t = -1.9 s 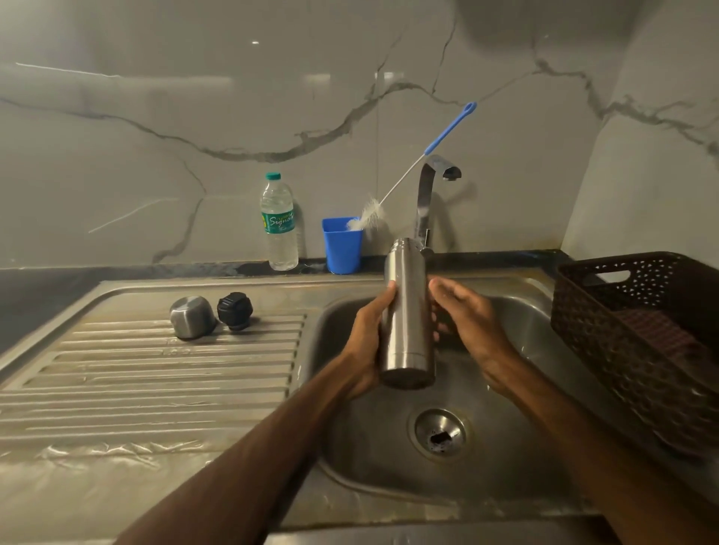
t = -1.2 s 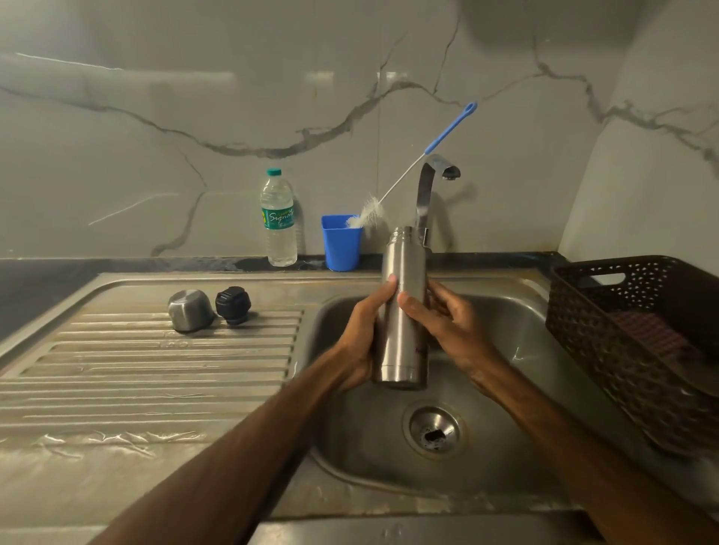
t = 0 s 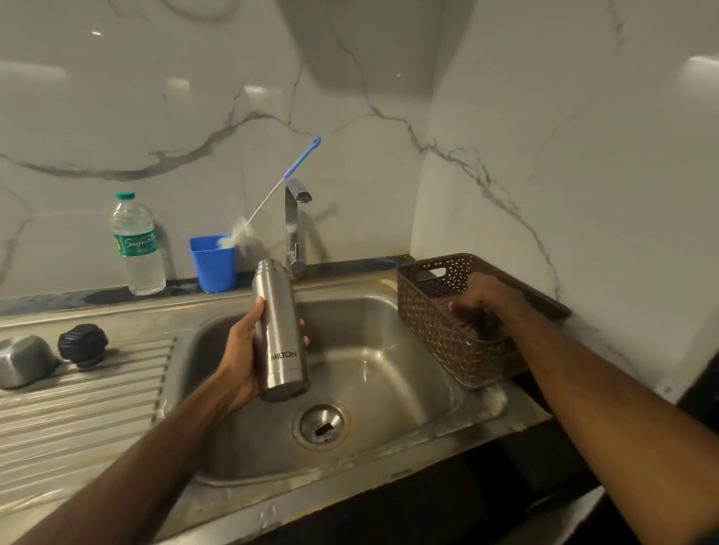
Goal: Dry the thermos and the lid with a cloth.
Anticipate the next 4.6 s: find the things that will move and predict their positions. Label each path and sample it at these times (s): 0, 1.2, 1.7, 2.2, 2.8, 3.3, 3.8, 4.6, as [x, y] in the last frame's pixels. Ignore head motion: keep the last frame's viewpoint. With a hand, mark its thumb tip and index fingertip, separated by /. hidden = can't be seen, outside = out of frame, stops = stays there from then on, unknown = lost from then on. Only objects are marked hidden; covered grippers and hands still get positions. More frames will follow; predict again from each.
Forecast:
stainless steel thermos: [279, 330] [275, 334] [269, 333] [242, 326] [246, 330] [256, 328] [263, 334] [278, 333]
red checkered cloth: [458, 309] [398, 226] [314, 303] [271, 342] [277, 354] [284, 351] [279, 347] [298, 322]
left hand: [270, 301]/[299, 319] [266, 302]/[290, 322] [255, 303]/[282, 322] [216, 302]/[256, 316] [225, 302]/[261, 320] [233, 303]/[267, 321] [245, 304]/[274, 321] [265, 303]/[290, 322]
right hand: [455, 307]/[472, 304] [392, 212]/[396, 217] [307, 290]/[312, 290] [294, 357]/[253, 310] [296, 361]/[256, 329] [293, 354]/[261, 324] [295, 353]/[258, 322] [312, 332]/[295, 291]

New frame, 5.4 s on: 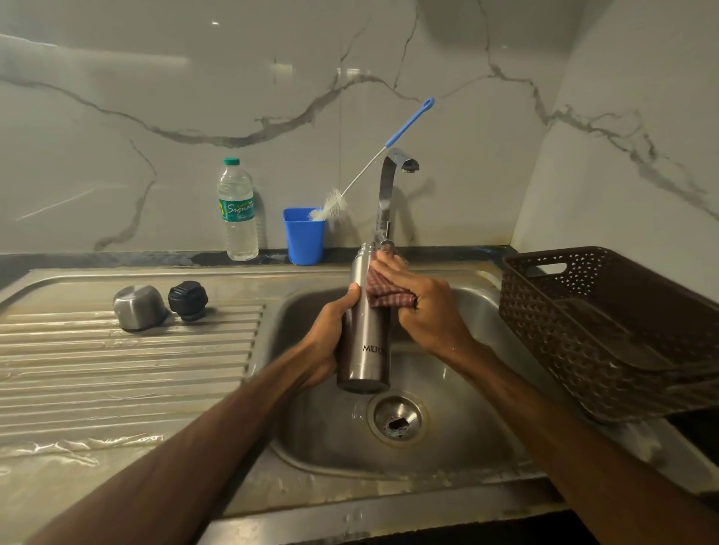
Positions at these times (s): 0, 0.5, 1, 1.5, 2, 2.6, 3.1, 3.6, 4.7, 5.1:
stainless steel thermos: [366, 319] [358, 313] [370, 327] [367, 331] [366, 330] [367, 327] [341, 302] [331, 302] [348, 301] [347, 305]
red checkered cloth: [389, 289] [387, 305] [404, 284] [408, 287] [414, 282] [403, 283] [396, 298] [370, 332] [381, 300] [382, 306]
left hand: [360, 287]/[378, 311] [353, 282]/[374, 305] [370, 294]/[380, 315] [371, 296]/[382, 319] [368, 294]/[382, 323] [367, 284]/[381, 315] [325, 270]/[347, 291] [308, 271]/[330, 289] [325, 272]/[352, 287] [330, 272]/[357, 288]
right hand: [403, 305]/[380, 258] [401, 314]/[371, 274] [416, 301]/[392, 256] [420, 300]/[395, 260] [423, 294]/[407, 252] [415, 302]/[399, 249] [409, 305]/[384, 265] [360, 334]/[349, 297] [385, 305]/[367, 266] [386, 310]/[360, 275]

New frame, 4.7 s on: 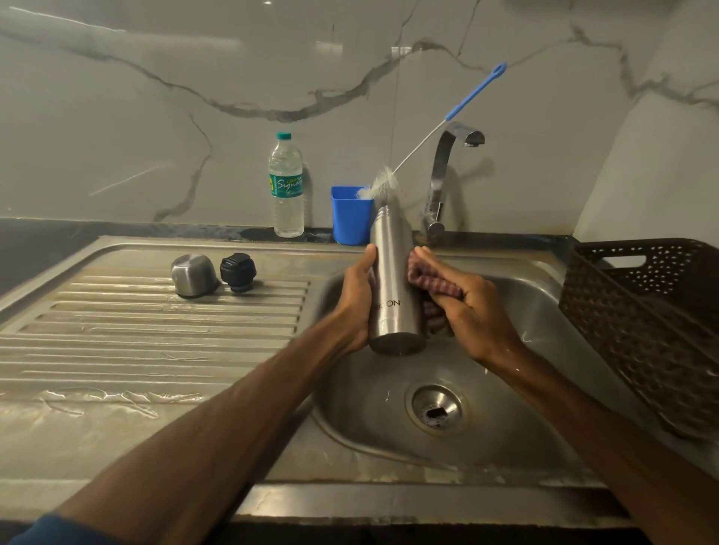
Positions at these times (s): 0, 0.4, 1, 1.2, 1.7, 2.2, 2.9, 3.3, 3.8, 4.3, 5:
stainless steel thermos: [394, 282] [393, 286] [413, 295] [405, 295] [424, 313] [395, 291] [369, 280] [387, 289] [399, 294] [420, 313] [404, 302]
red checkered cloth: [433, 282] [433, 288] [446, 264] [435, 282] [465, 257] [448, 281] [402, 321] [415, 303] [437, 279] [470, 264] [467, 270]
left hand: [373, 250]/[399, 268] [379, 251]/[405, 269] [397, 257]/[421, 285] [393, 257]/[420, 286] [428, 265]/[445, 307] [395, 253]/[413, 284] [356, 243]/[378, 269] [377, 250]/[400, 271] [399, 253]/[415, 282] [428, 273]/[432, 306] [392, 263]/[414, 290]
right hand: [436, 287]/[419, 245] [437, 293]/[411, 254] [454, 281]/[438, 231] [448, 287]/[418, 250] [475, 269]/[461, 226] [453, 285]/[438, 242] [415, 343]/[386, 299] [422, 325]/[399, 281] [439, 289]/[426, 247] [470, 273]/[467, 228] [469, 271]/[464, 236]

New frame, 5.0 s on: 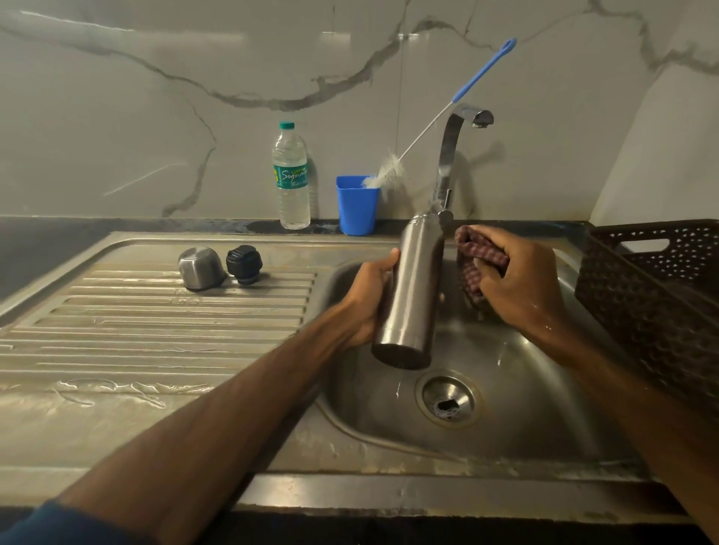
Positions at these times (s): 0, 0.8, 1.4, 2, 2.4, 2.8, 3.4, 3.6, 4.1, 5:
stainless steel thermos: [412, 292] [377, 268] [403, 284] [417, 294] [427, 308] [432, 316] [379, 272] [378, 269] [370, 266] [408, 288]
red checkered cloth: [477, 257] [409, 311] [436, 276] [461, 258] [479, 248] [488, 246] [398, 317] [415, 309] [417, 309] [448, 280]
left hand: [399, 252]/[422, 279] [372, 228]/[393, 259] [399, 236]/[417, 269] [422, 246]/[437, 282] [431, 260]/[445, 277] [438, 269]/[454, 272] [377, 230]/[394, 258] [377, 223]/[389, 252] [363, 224]/[383, 253] [406, 242]/[431, 271]
right hand: [480, 259]/[474, 223] [417, 335]/[393, 288] [434, 283]/[425, 241] [467, 267]/[455, 224] [485, 259]/[471, 218] [493, 257]/[481, 220] [400, 332]/[388, 295] [408, 315]/[400, 278] [411, 318]/[404, 287] [440, 278]/[432, 261]

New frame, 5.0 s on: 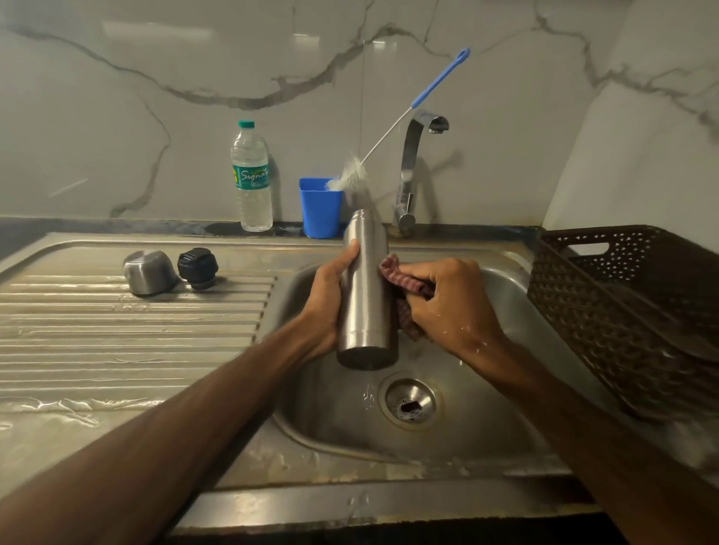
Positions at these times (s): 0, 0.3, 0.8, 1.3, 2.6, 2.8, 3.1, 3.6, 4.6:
stainless steel thermos: [366, 291] [373, 302] [385, 316] [381, 329] [345, 282] [328, 271] [332, 278] [340, 287] [382, 317]
red checkered cloth: [404, 282] [407, 281] [430, 264] [429, 260] [372, 304] [341, 325] [354, 318] [350, 312] [427, 257]
left hand: [364, 245]/[389, 273] [376, 256]/[392, 285] [389, 266]/[405, 296] [415, 288]/[398, 271] [337, 238]/[347, 263] [319, 234]/[335, 257] [320, 236]/[339, 259] [333, 242]/[350, 273] [403, 270]/[406, 302]
right hand: [396, 281]/[389, 263] [401, 279]/[393, 257] [425, 267]/[423, 242] [434, 268]/[427, 235] [371, 316]/[358, 278] [344, 351]/[330, 319] [360, 329]/[344, 292] [362, 332]/[341, 294] [432, 265]/[421, 231]

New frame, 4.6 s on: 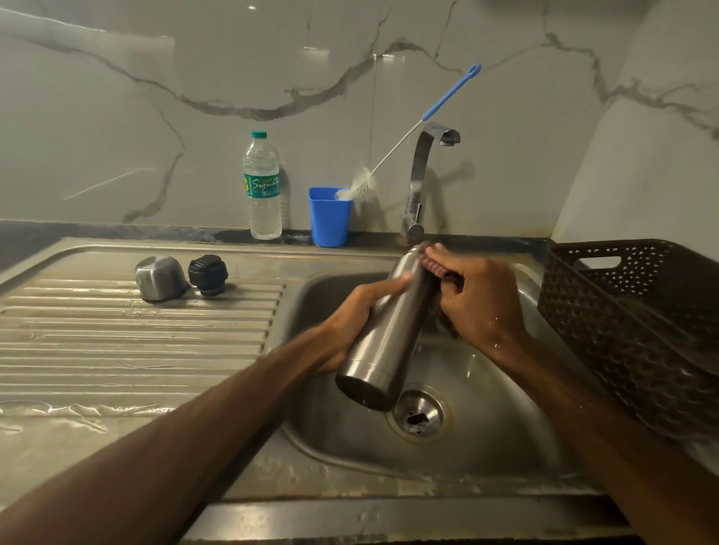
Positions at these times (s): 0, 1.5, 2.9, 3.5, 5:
stainless steel thermos: [391, 327] [366, 299] [388, 312] [398, 326] [344, 285]
red checkered cloth: [437, 267] [381, 303] [417, 279] [437, 267] [388, 334]
left hand: [413, 281]/[416, 312] [362, 252]/[386, 282] [393, 260]/[406, 295] [433, 288]/[426, 302] [325, 247]/[362, 268]
right hand: [442, 275]/[432, 241] [389, 316]/[370, 283] [433, 296]/[418, 251] [458, 281]/[440, 240] [389, 335]/[381, 299]

